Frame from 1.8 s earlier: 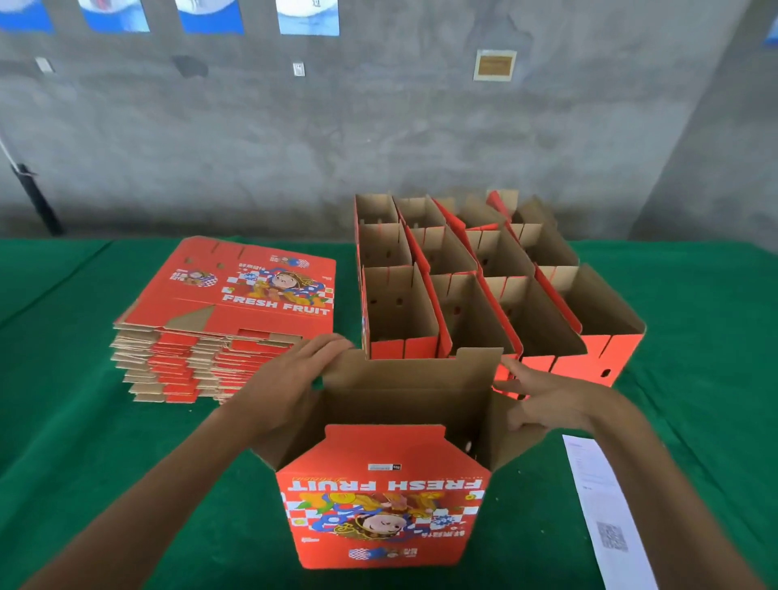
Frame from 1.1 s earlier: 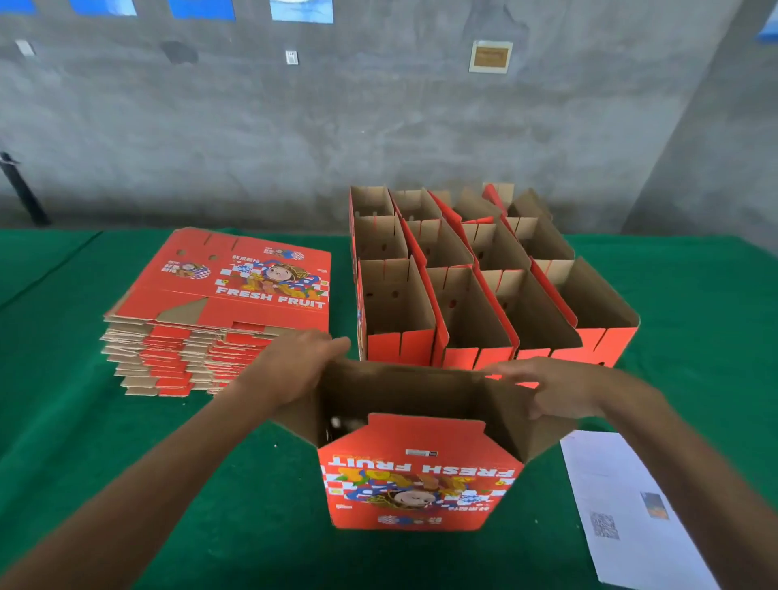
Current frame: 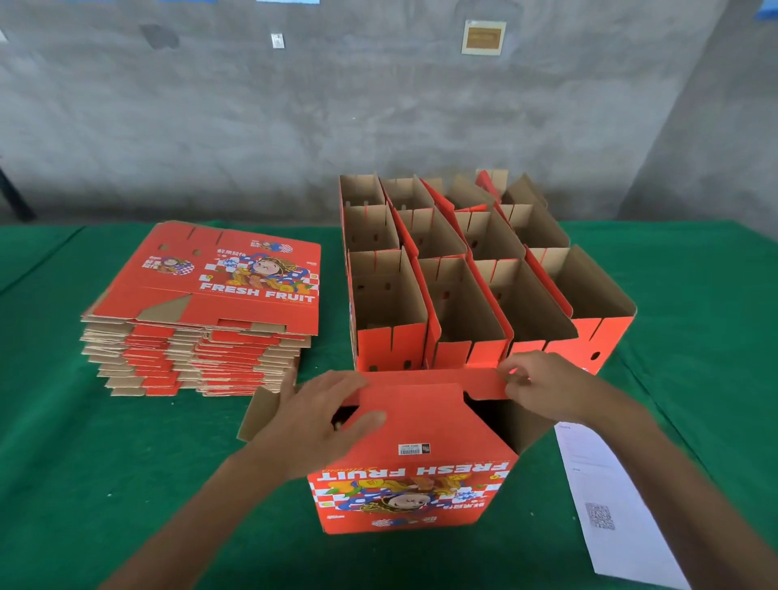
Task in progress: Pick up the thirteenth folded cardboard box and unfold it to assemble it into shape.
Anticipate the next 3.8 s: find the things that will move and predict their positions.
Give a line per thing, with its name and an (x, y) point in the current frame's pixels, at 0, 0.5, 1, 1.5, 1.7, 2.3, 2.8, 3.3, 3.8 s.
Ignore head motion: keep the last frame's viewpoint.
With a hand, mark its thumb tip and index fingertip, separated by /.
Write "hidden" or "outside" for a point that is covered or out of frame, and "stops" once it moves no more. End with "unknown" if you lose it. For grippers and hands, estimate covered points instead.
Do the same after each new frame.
left hand: (381, 409)/(372, 383) (356, 393)/(383, 400) (380, 463)/(367, 404) (369, 436)/(337, 383) (350, 392)/(334, 344) (367, 424)/(373, 418) (380, 417)/(398, 396) (393, 423)/(383, 371) (368, 415)/(317, 364)
right hand: (507, 384)/(503, 388) (489, 393)/(515, 386) (488, 386)/(503, 395) (470, 422)/(455, 407) (471, 414)/(456, 398) (483, 393)/(457, 384) (446, 446)/(442, 403) (476, 397)/(469, 392) (486, 428)/(485, 474)

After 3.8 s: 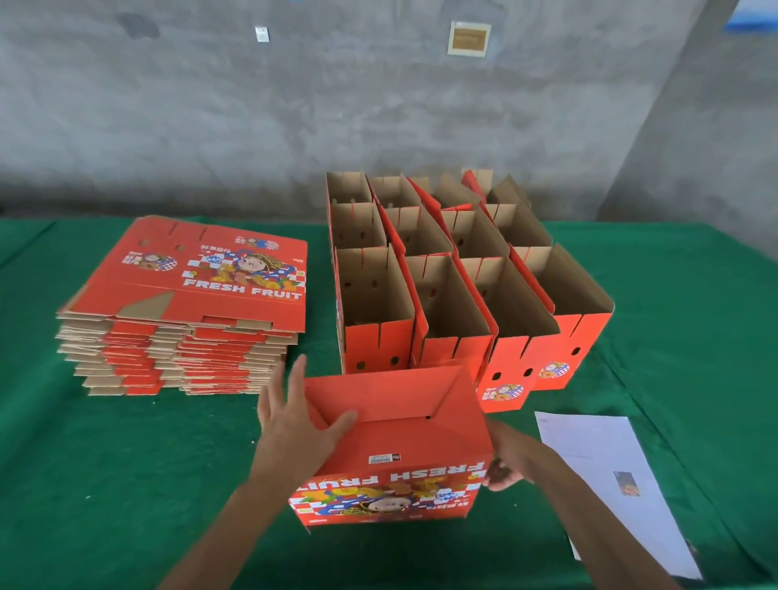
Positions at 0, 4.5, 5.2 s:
red Fresh Fruit cardboard box: (391, 448) (206, 419) (371, 155)
left hand: (356, 410)/(304, 360) (160, 392)/(169, 370) (317, 103)/(349, 130)
right hand: (471, 420)/(471, 466) (210, 493)/(261, 447) (389, 237)/(382, 200)

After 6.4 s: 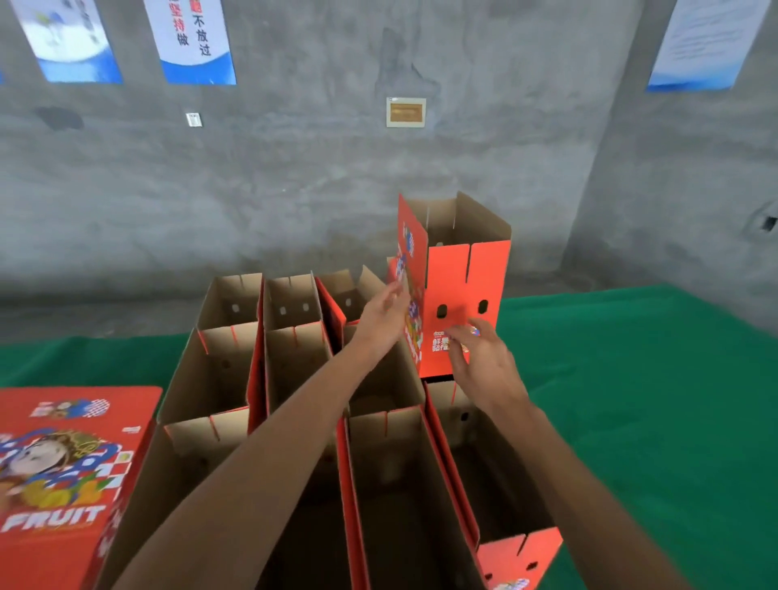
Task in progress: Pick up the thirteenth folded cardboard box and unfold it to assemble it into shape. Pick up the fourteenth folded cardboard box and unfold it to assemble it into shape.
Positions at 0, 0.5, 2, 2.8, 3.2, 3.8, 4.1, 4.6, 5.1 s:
red Fresh Fruit cardboard box: (450, 286) (333, 361) stops
red Fresh Fruit cardboard box: (61, 480) (61, 480) outside outside outside outside outside outside outside
left hand: (407, 289)/(409, 287) outside unknown
right hand: (456, 344)/(446, 334) outside unknown

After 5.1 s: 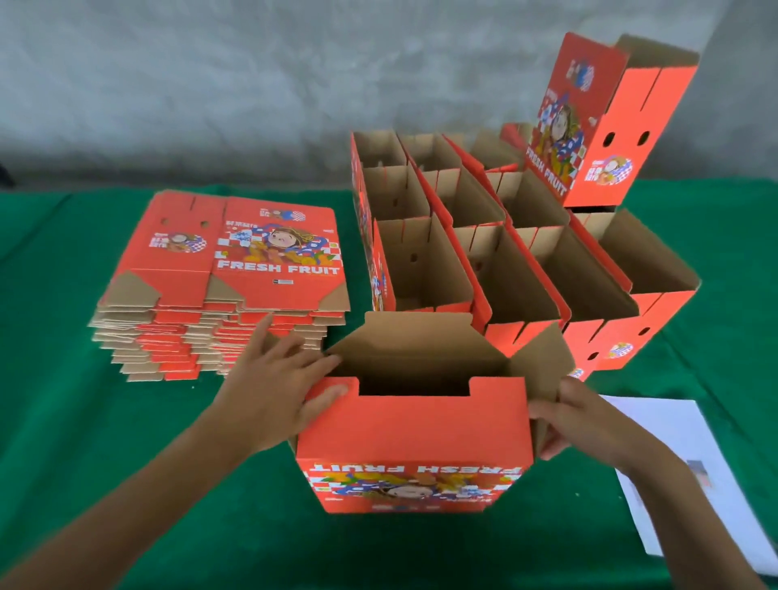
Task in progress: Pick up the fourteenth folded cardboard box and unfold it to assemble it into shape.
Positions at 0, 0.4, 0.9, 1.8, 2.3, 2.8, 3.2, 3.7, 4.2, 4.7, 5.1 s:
red Fresh Fruit cardboard box: (416, 420) (417, 420) (419, 423) (420, 431) (422, 435) (391, 431) (310, 453) (229, 224) (420, 112) (550, 121) (554, 138)
left hand: (338, 386)/(331, 368) (362, 377)/(370, 326) (375, 387)/(355, 316) (387, 373)/(368, 339) (397, 372)/(379, 345) (317, 351)/(306, 385) (254, 392)/(261, 399) (85, 214)/(111, 194) (364, 111)/(372, 105) (548, 137)/(536, 119) (556, 159)/(543, 150)
right hand: (525, 410)/(529, 442) (534, 409)/(529, 348) (486, 391)/(472, 371) (484, 394)/(472, 386) (451, 410)/(459, 357) (477, 414)/(478, 428) (400, 387)/(395, 336) (224, 330)/(188, 248) (389, 209)/(414, 154) (529, 181)/(549, 147) (546, 183)/(559, 161)

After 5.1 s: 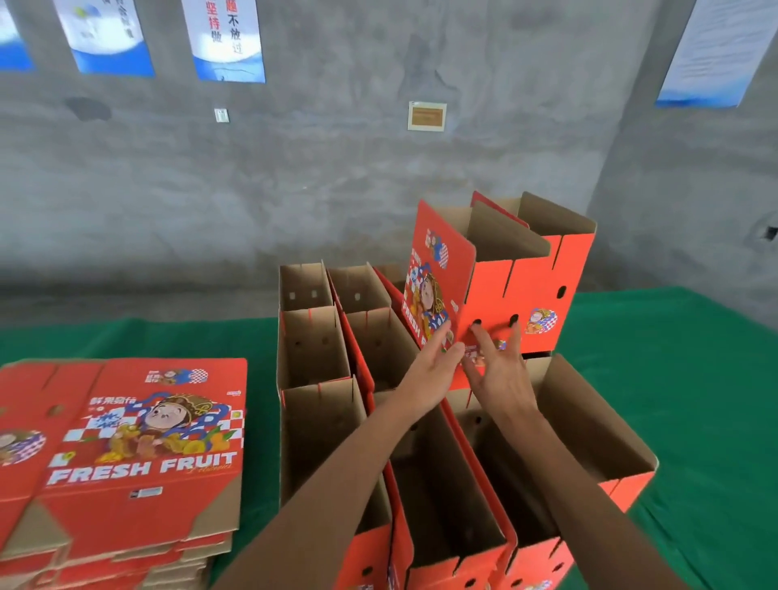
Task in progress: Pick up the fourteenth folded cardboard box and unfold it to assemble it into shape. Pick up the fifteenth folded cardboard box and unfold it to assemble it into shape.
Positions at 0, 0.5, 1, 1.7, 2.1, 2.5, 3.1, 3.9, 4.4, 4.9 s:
red Fresh Fruit cardboard box: (109, 453) (109, 453) (92, 457) (104, 431) outside outside outside outside outside outside
left hand: (467, 341)/(456, 321) (181, 442)/(177, 413) outside outside outside outside outside outside outside outside
right hand: (465, 356)/(476, 328) (214, 454)/(222, 432) (200, 518)/(199, 543) (178, 488)/(183, 460) (133, 477)/(85, 512) outside outside outside outside outside

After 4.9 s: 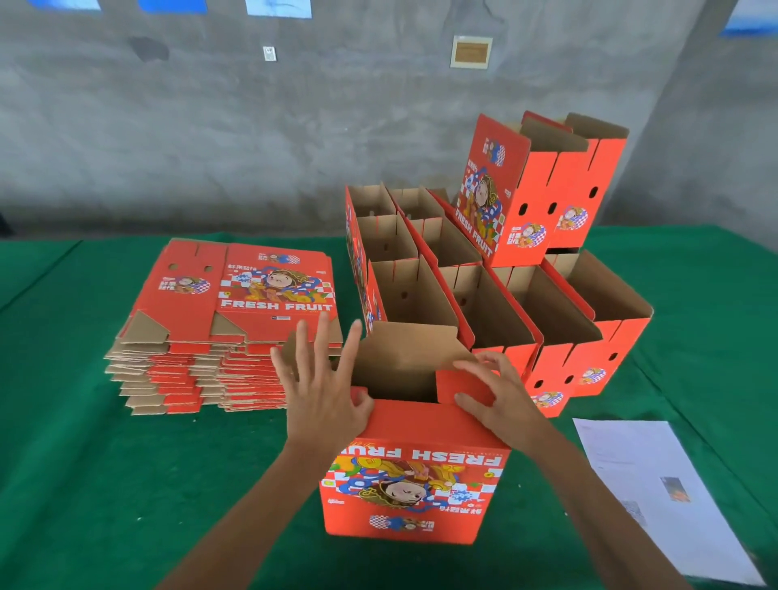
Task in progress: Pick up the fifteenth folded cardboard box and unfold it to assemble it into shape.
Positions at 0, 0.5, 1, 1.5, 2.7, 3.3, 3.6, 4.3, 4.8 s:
red Fresh Fruit cardboard box: (411, 438) (409, 434) (405, 447) (409, 449) (269, 513) (295, 503) (286, 489) (369, 209) (453, 160)
left hand: (366, 393)/(352, 325) (366, 389)/(373, 388) (388, 395)/(372, 363) (373, 379)/(362, 366) (242, 418)/(273, 403) (286, 417)/(295, 405) (222, 404)/(265, 391) (298, 192)/(339, 190) (423, 139)/(429, 150)
right hand: (457, 392)/(452, 363) (446, 397)/(464, 330) (438, 402)/(448, 374) (474, 362)/(467, 378) (221, 546)/(231, 481) (287, 457)/(310, 429) (258, 537)/(262, 466) (349, 294)/(353, 254) (438, 217)/(447, 194)

